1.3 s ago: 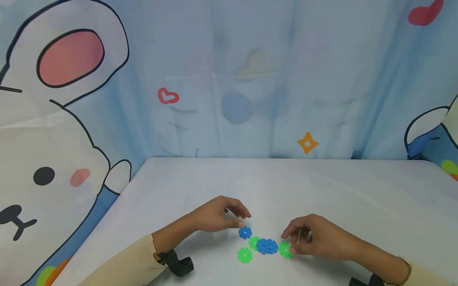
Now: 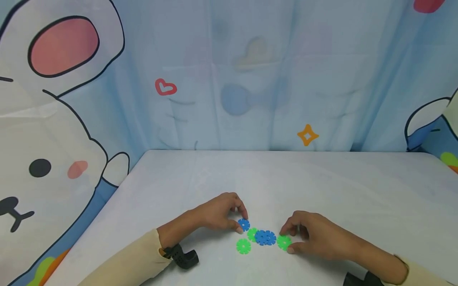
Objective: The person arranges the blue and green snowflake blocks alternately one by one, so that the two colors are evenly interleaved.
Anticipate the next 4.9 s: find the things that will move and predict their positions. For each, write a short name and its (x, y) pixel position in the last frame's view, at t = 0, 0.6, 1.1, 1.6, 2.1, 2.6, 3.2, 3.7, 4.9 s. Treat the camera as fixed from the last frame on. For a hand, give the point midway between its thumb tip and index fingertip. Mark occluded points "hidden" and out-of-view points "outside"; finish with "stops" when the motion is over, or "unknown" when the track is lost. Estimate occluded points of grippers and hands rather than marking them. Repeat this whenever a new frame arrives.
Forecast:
blue snowflake block: (244, 225) (243, 226) (243, 226) (242, 225) (243, 227) (242, 228) (237, 194) (236, 175) (231, 181)
green snowflake block: (284, 242) (285, 244) (283, 247) (281, 248) (281, 249) (282, 250) (278, 226) (261, 172) (243, 182)
left hand: (256, 224) (256, 224) (257, 224) (257, 224) (259, 226) (258, 228) (253, 194) (252, 174) (247, 180)
right hand: (294, 239) (295, 240) (294, 242) (291, 244) (292, 245) (292, 247) (289, 222) (273, 172) (256, 179)

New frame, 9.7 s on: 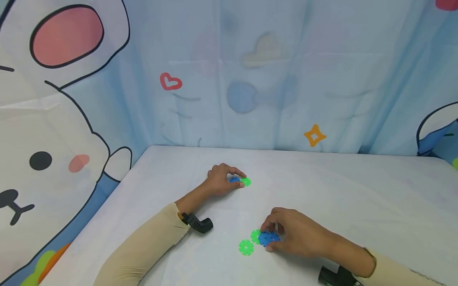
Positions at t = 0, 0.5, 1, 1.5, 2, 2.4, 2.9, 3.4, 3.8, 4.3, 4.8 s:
blue snowflake block: (266, 238) (265, 238) (264, 233) (265, 215) (261, 189) (258, 181) stops
right hand: (275, 238) (275, 237) (275, 232) (276, 216) (273, 190) (270, 181) (269, 180) stops

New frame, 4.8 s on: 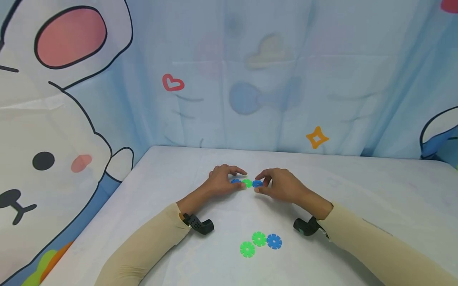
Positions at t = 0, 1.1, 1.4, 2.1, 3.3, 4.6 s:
green snowflake block: (259, 239) (259, 239) (258, 239) (258, 239) (258, 241) (263, 190)
left hand: (258, 179) (268, 181) stops
right hand: (268, 185) (267, 236) (267, 238) (268, 239) (268, 240) (276, 189)

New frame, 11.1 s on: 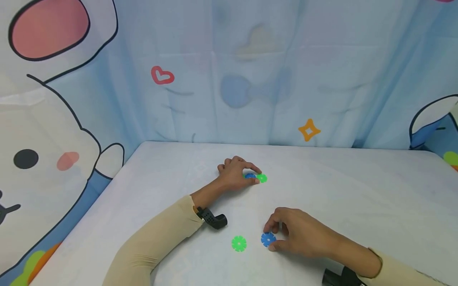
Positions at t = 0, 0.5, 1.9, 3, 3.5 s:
blue snowflake block: (268, 239) (268, 240) (267, 238) (272, 216) (278, 178)
right hand: (278, 237) (279, 238) (277, 238) (283, 214) (287, 178)

